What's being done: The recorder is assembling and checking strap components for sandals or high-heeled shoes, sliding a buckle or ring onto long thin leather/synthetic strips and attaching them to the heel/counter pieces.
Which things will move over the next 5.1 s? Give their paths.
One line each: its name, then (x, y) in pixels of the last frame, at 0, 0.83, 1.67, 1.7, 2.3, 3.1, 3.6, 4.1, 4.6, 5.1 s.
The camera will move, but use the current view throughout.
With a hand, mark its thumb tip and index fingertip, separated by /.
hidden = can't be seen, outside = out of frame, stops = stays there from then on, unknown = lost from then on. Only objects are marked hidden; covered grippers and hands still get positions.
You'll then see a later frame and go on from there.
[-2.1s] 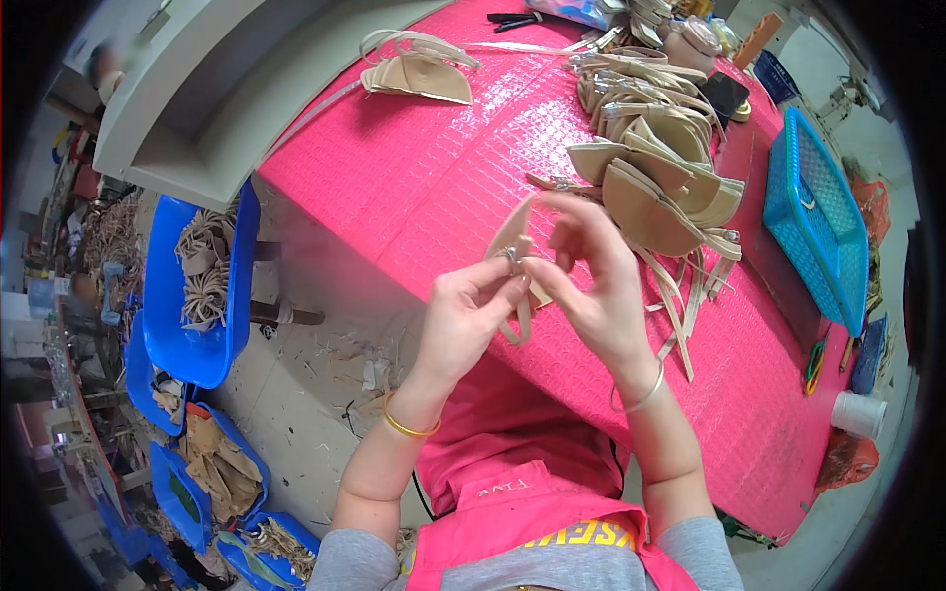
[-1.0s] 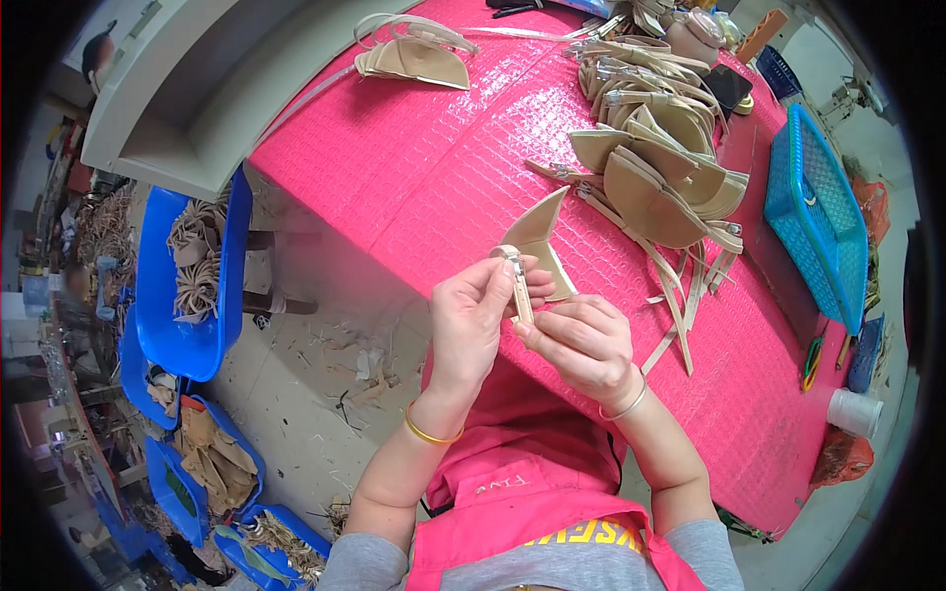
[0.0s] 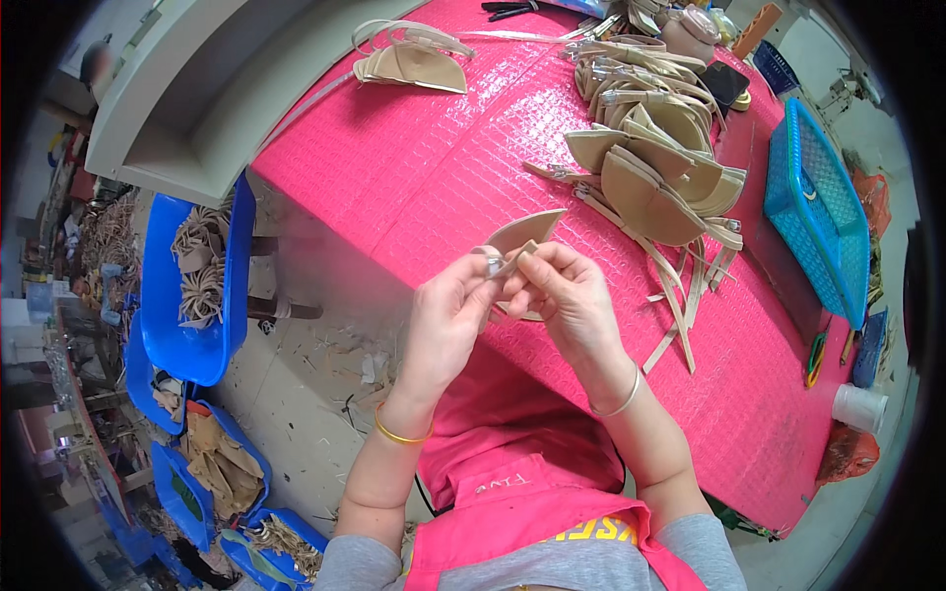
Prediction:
beige heel piece with buckle strap: (520, 244) (525, 274) (426, 76) stops
beige heel piece with buckle strap: (649, 201) (649, 201) (661, 202) (668, 206) (592, 237) (539, 238) (541, 231) (509, 246) (512, 241) (509, 249)
beige heel piece with buckle strap: hidden hidden hidden hidden (627, 259) (609, 248) stops
left hand: (493, 282)/(501, 267) (504, 296)/(504, 286) (541, 201)/(541, 217) (572, 219)/(572, 246) (516, 213)/(499, 185) (480, 229)/(489, 209) (486, 253)/(495, 219) (503, 272)/(512, 263) (501, 262)/(524, 263) (493, 272)/(518, 270)
right hand: (530, 253)/(518, 261) (537, 210)/(534, 191) (633, 237)/(637, 225) (646, 242)/(649, 231) (621, 337)/(626, 316) (518, 280)/(522, 282) (499, 255)/(486, 267) (513, 291)/(506, 294) (530, 321)/(529, 315) (531, 342)/(530, 337)

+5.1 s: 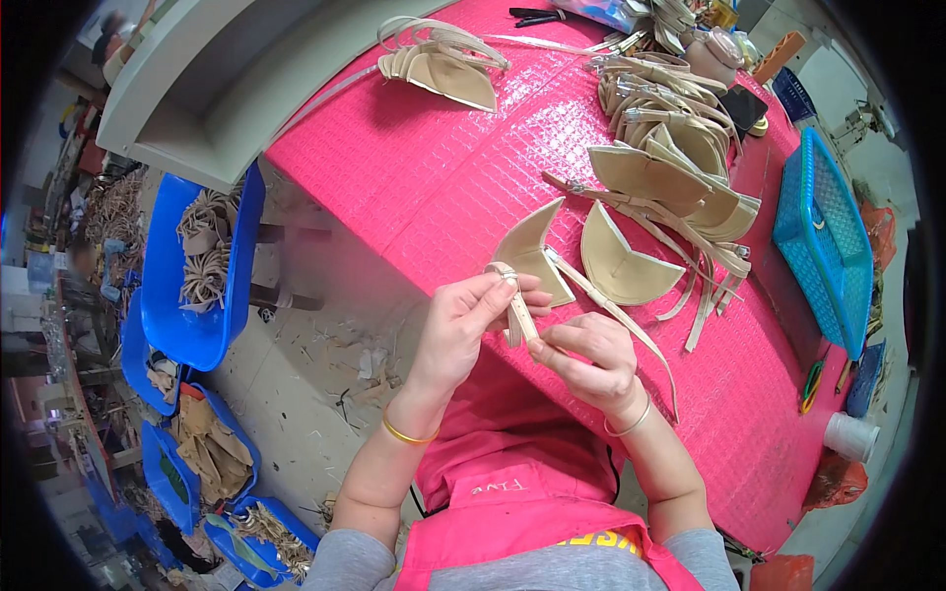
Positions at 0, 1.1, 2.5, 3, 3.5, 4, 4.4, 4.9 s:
beige heel piece with buckle strap: (528, 260) (527, 275) (451, 104) stops
beige heel piece with buckle strap: (622, 263) (622, 263) (629, 284) (571, 242) (565, 269) (555, 259) (559, 252) (546, 259)
left hand: (508, 281)/(532, 280) (495, 297)/(500, 266) (582, 265)/(586, 275) (489, 210)/(485, 186) (492, 215)/(495, 200) (498, 224)/(511, 212) (499, 252)/(511, 230) (512, 276)/(517, 264)
right hand: (540, 353)/(541, 349) (527, 292)/(521, 304) (611, 339)/(615, 329) (626, 398)/(630, 381) (605, 425)/(605, 404) (533, 297)/(524, 295) (519, 266)/(510, 271) (542, 281)/(531, 265)

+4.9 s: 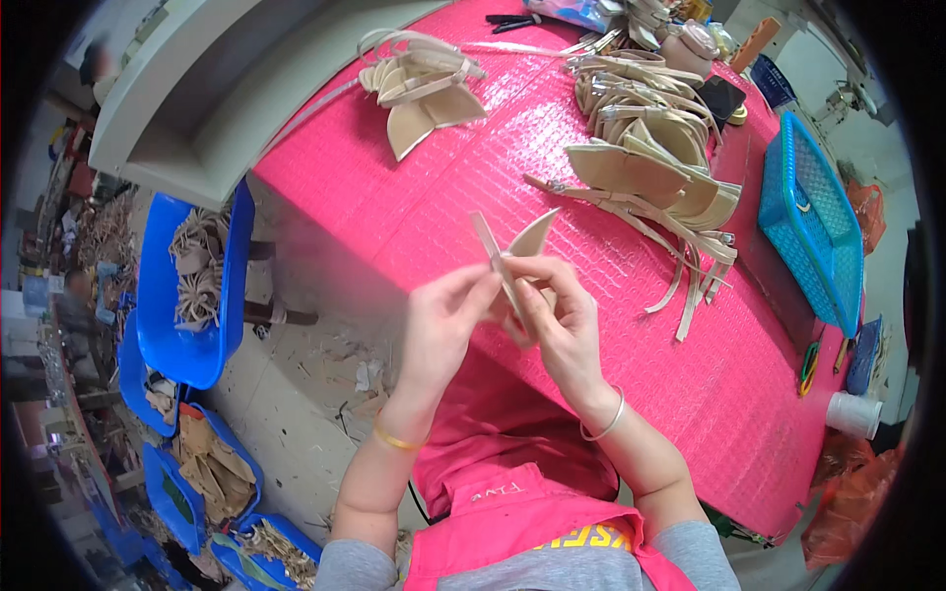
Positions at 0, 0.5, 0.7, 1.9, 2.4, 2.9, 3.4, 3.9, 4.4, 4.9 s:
beige heel piece with buckle strap: (525, 259) (544, 276) (549, 266) (537, 284) (522, 271) (519, 285) (441, 106) (448, 94) stops
beige heel piece with buckle strap: (625, 174) (625, 174) (625, 174) (625, 174) (625, 174) (625, 174) (625, 174) (628, 183) (601, 199) (552, 235)
left hand: (496, 279)/(501, 267) (504, 283)/(535, 282) (517, 285)/(537, 278) (520, 314)/(524, 291) (502, 296)/(511, 273) (498, 278)/(499, 263) (458, 153)/(453, 127) (625, 273)/(633, 202) (575, 224)/(591, 223) (496, 220)/(501, 215)
right hand: (526, 282)/(515, 267) (544, 303)/(538, 282) (548, 334)/(538, 322) (565, 280)/(551, 274) (540, 290)/(544, 306) (546, 221)/(552, 200) (484, 118)/(486, 99) (683, 240)/(671, 223) (633, 253)/(635, 240) (596, 351)/(587, 310)

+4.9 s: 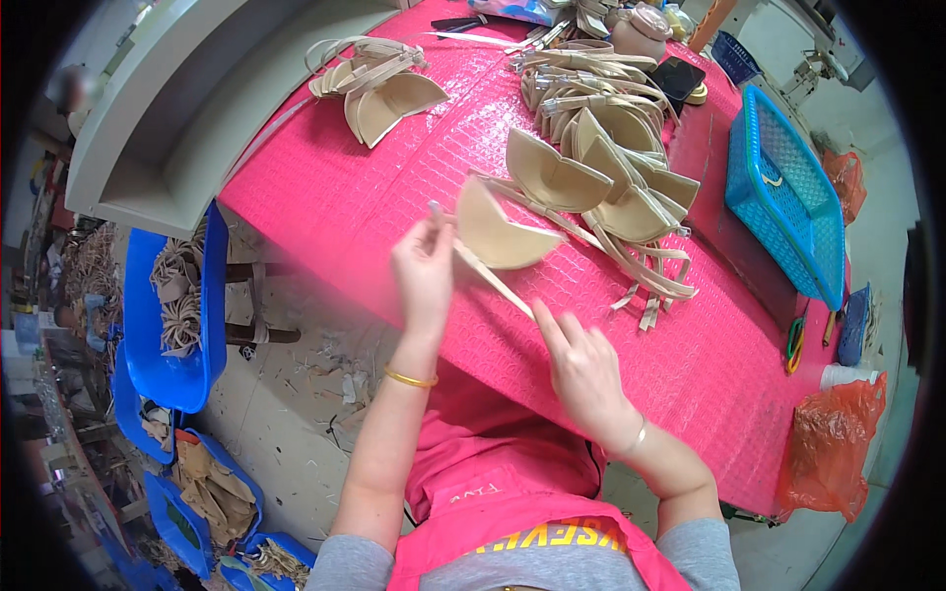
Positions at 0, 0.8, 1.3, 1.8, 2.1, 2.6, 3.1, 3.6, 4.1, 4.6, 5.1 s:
beige heel piece with buckle strap: (500, 235) (462, 251) (454, 264) (436, 250) (441, 253) (444, 262) (446, 270) (446, 311) (446, 299) (438, 306) (447, 301)
left hand: (448, 225)/(453, 220) (411, 235)/(426, 219) (422, 247)/(431, 225) (444, 271)/(455, 255) (456, 279)/(468, 264) (435, 274)/(462, 269) (447, 285)/(475, 280) (433, 292)/(468, 301) (444, 306)/(468, 303) (437, 303)/(443, 273) (447, 313)/(448, 295)
right hand: (558, 347)/(544, 306) (446, 252)/(440, 253) (442, 259)/(436, 245) (454, 266)/(462, 236) (485, 275)/(474, 255) (487, 335)/(469, 322) (491, 322)/(482, 309) (469, 307)/(469, 290) (477, 351)/(464, 341) (472, 296)/(473, 310) (470, 301)/(476, 322)

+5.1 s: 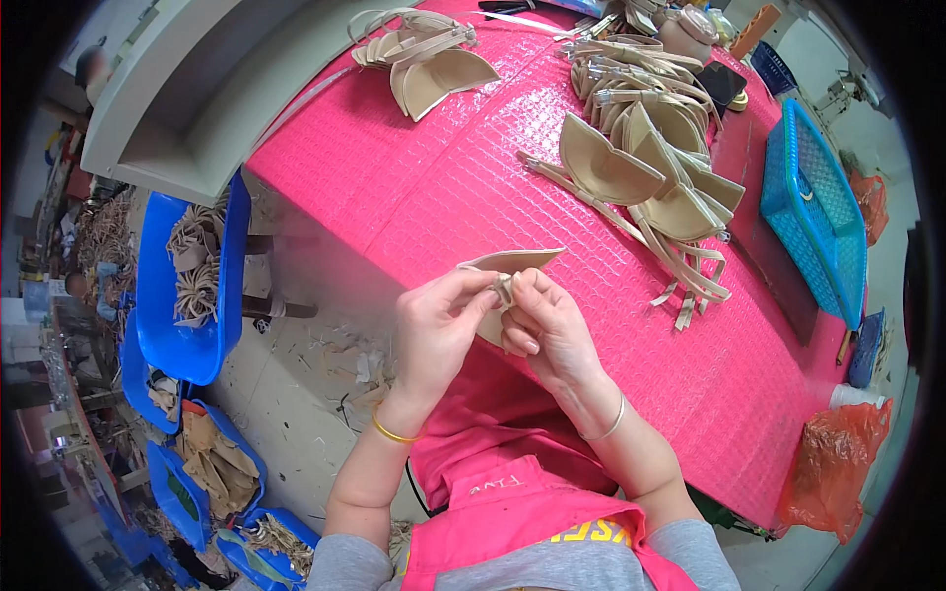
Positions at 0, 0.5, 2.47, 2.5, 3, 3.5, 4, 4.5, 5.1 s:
beige heel piece with buckle strap: (506, 281) (483, 269) (453, 76) stops
beige heel piece with buckle strap: (608, 164) (608, 164) (522, 213) (521, 213) (502, 223) (500, 215) (505, 254) (504, 229) (512, 240)
left hand: (492, 294)/(494, 276) (476, 252)/(476, 219) (478, 219)/(485, 195) (480, 221)/(487, 196) (470, 217)/(482, 197) (465, 238)/(477, 234) (496, 255)/(511, 248) (489, 245)/(511, 246) (487, 259)/(514, 260)
right hand: (519, 284)/(523, 306) (510, 247)/(508, 241) (508, 227)/(500, 228) (507, 227)/(499, 229) (507, 250)/(497, 252) (497, 259)/(501, 234) (489, 230)/(478, 215) (524, 329)/(515, 314) (519, 298)/(511, 276)

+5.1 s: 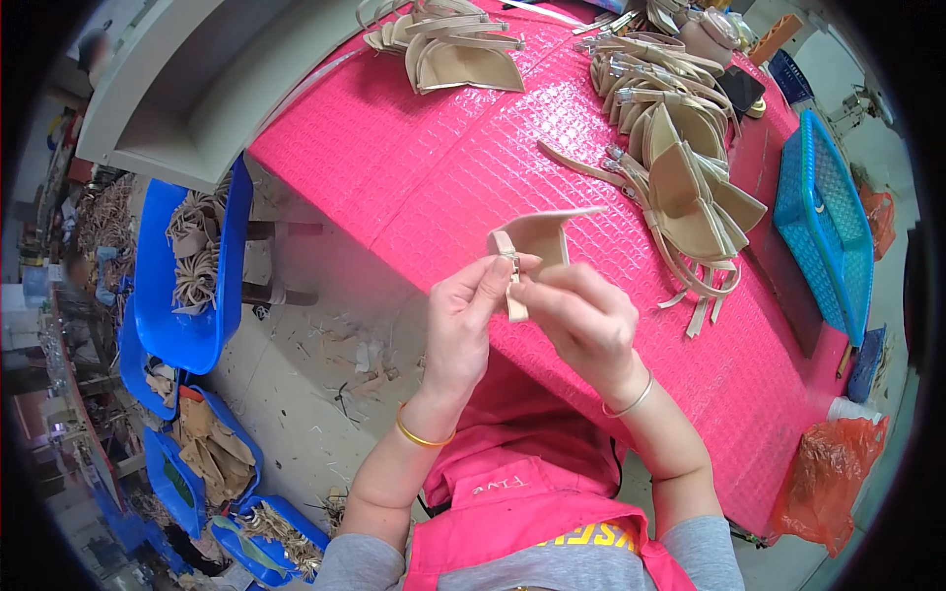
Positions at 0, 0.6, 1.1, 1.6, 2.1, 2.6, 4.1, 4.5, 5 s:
beige heel piece with buckle strap: (535, 245) (523, 251) (528, 251) (533, 262) (513, 244) (449, 74) (467, 71) stops
beige heel piece with buckle strap: (683, 205) (683, 205) (683, 205) (683, 205) (683, 205) (683, 205) (581, 235) (561, 278) (548, 260)
left hand: (501, 259)/(528, 261) (505, 272)/(529, 271) (507, 274)/(511, 243) (515, 278)/(514, 262) (499, 220)/(504, 200) (488, 120)/(481, 111) (563, 273)/(563, 269) (543, 297)/(542, 307) (521, 289)/(521, 298)
right hand: (533, 302)/(527, 279) (539, 325)/(535, 308) (557, 273)/(548, 284) (549, 271)/(553, 291) (535, 198)/(534, 186) (635, 223)/(641, 201) (609, 255)/(606, 246) (587, 309)/(602, 283) (545, 291)/(548, 270)

